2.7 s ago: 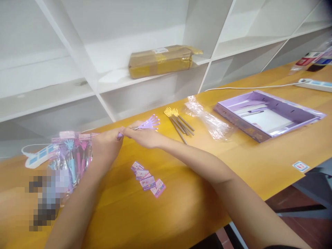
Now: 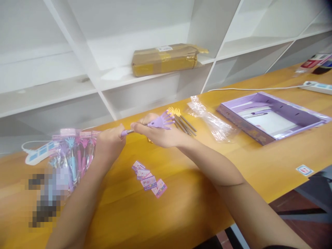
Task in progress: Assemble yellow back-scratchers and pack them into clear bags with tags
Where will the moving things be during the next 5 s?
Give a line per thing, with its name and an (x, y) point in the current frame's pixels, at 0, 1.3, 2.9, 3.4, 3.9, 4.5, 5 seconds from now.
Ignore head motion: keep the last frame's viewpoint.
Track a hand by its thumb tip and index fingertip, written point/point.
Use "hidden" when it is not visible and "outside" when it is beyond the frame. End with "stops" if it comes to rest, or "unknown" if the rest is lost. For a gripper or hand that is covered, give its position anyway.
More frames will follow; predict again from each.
purple claw scratcher with metal rod: (154, 124) (153, 129) outside (189, 93) (180, 117) (184, 122) (184, 122)
purple handle sleeve: (124, 133) (123, 134) (90, 122) (137, 135) (146, 135) stops
left hand: (121, 129)/(118, 140) (119, 127)/(115, 140) (102, 126)/(97, 126) (136, 140)/(138, 135) (142, 146)/(148, 141) (123, 134)/(127, 133) (91, 135)/(91, 133)
right hand: (130, 127)/(149, 133) (125, 130)/(143, 133) (320, 37)/(309, 63) (192, 104)/(196, 104) (185, 122)/(186, 123) (180, 118)/(185, 118) (179, 110)/(185, 114)

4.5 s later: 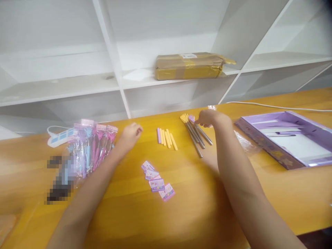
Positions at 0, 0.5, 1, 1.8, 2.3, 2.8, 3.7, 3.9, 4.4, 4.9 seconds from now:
pink claw scratcher with metal rod: (110, 140) (110, 140) (112, 139) (133, 151) (129, 154) (135, 149) (149, 133) (148, 130) (153, 130) (155, 120)
pink handle sleeve: (107, 162) (107, 162) (107, 168) (124, 165) (116, 170) (133, 172) (135, 157) (136, 156) (134, 153) (142, 135)
pink paper tag: (112, 129) (112, 129) (116, 122) (140, 136) (156, 129) (153, 174) stops
clear plastic bag: (109, 149) (109, 149) (109, 152) (129, 156) (123, 160) (135, 151) (203, 89) (202, 59) (235, 96) (234, 131)
left hand: (137, 132)/(141, 131) (107, 127)/(107, 126) (116, 124)/(116, 126) (146, 136)/(135, 143) (138, 143)/(132, 144) unknown
right hand: (195, 125)/(201, 126) (197, 117)/(203, 121) (188, 114)/(191, 116) (152, 133)/(149, 135) (164, 128)/(165, 132) (140, 145)/(144, 148) (218, 74)/(206, 78) (183, 91)/(180, 96) (246, 101)/(245, 106) (243, 94)/(238, 99)

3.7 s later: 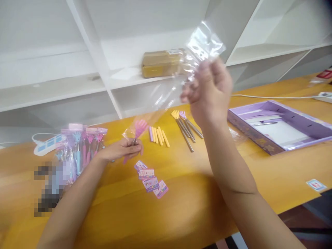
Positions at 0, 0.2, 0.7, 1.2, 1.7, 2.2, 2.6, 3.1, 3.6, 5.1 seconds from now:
pink claw scratcher with metal rod: (137, 133) (136, 131) (142, 130) (142, 120) (147, 123) (150, 130) (150, 128) (153, 126) outside (189, 124)
pink handle sleeve: (126, 158) (129, 157) (124, 154) (130, 136) (130, 139) (128, 135) (131, 131) (124, 130) (122, 127) (147, 139)
clear plastic bag: (174, 86) (171, 56) (218, 90) (218, 124) (218, 124) (218, 124) (218, 124) (218, 124) (218, 124) hidden
left hand: (142, 149)/(141, 154) (142, 146)/(141, 153) (137, 135)/(142, 147) (139, 134)/(141, 138) (135, 138)/(131, 146) (123, 131)/(121, 142) (122, 127)/(119, 139) (114, 127)/(111, 136) (124, 132)/(121, 128) (103, 136)/(96, 136)
right hand: (192, 70)/(184, 75) (162, 90)/(161, 94) (229, 94)/(228, 99) (225, 88)/(222, 93) (132, 131)/(146, 141) unknown

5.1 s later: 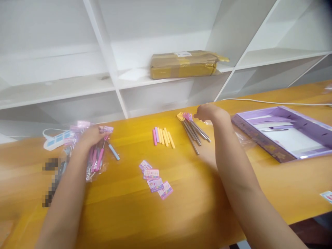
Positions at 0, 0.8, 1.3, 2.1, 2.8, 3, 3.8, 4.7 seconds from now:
pink claw scratcher with metal rod: (103, 143) (109, 144) (131, 157) (130, 157) (121, 147) (133, 148) (165, 118) (168, 126)
pink handle sleeve: (100, 160) (99, 173) (107, 206) (105, 198) (105, 195) (120, 195) (141, 146) (143, 142)
pink paper tag: (106, 129) (115, 125) (139, 134) (141, 138) (152, 175) stops
clear plastic bag: (101, 152) (105, 157) (114, 185) (113, 180) (110, 172) (125, 169) (192, 77) (227, 127)
left hand: (110, 133)/(103, 133) (116, 133)/(116, 130) (139, 154)/(140, 149) (139, 155)/(144, 148) (133, 142)/(134, 132) (146, 147)/(146, 141) (148, 152)/(146, 159) (145, 145)/(145, 153)

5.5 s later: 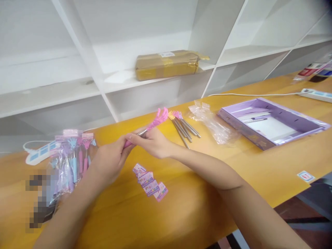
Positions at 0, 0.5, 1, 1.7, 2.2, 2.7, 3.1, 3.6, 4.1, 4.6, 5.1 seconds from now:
pink claw scratcher with metal rod: (152, 124) (166, 109) (313, 57) (181, 123) (182, 124) hidden hidden hidden hidden hidden hidden
pink handle sleeve: (128, 143) (125, 140) (127, 136) (145, 144) stops
left hand: (131, 143)/(129, 144) (125, 142)/(119, 151) (132, 137)/(127, 133) (120, 137)/(118, 133) (91, 139)/(87, 146) (95, 142)/(84, 136) (94, 139)/(85, 135) unknown
right hand: (125, 136)/(124, 151) (149, 107)/(164, 120) (317, 51)/(285, 60) (179, 125)/(181, 123) unknown

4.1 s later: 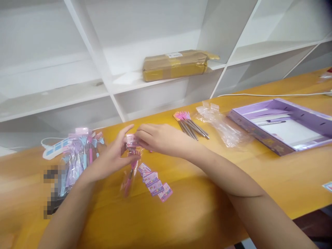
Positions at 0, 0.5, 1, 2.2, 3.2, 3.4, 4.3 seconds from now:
pink claw scratcher with metal rod: (134, 156) (132, 158) (132, 158) (130, 154) (140, 135) (144, 138) (143, 121)
pink handle sleeve: (128, 185) (126, 186) (124, 185) (122, 177) (132, 152) (133, 151) (130, 141)
pink paper tag: (131, 141) (131, 143) (137, 143) (149, 169) stops
clear plastic bag: (131, 172) (129, 172) (128, 173) (126, 164) (162, 93) (193, 58) (216, 119)
left hand: (137, 154)/(134, 126) (138, 156)/(129, 122) (140, 159)/(132, 124) (136, 149)/(128, 136) (138, 160)/(135, 160) (139, 157)/(136, 159) (139, 143)/(130, 146)
right hand: (141, 142)/(143, 141) (138, 145)/(133, 146) (144, 132)/(136, 131) (135, 152)/(131, 148) (164, 97)/(158, 104) (182, 75)/(176, 83) (194, 97)/(194, 98)

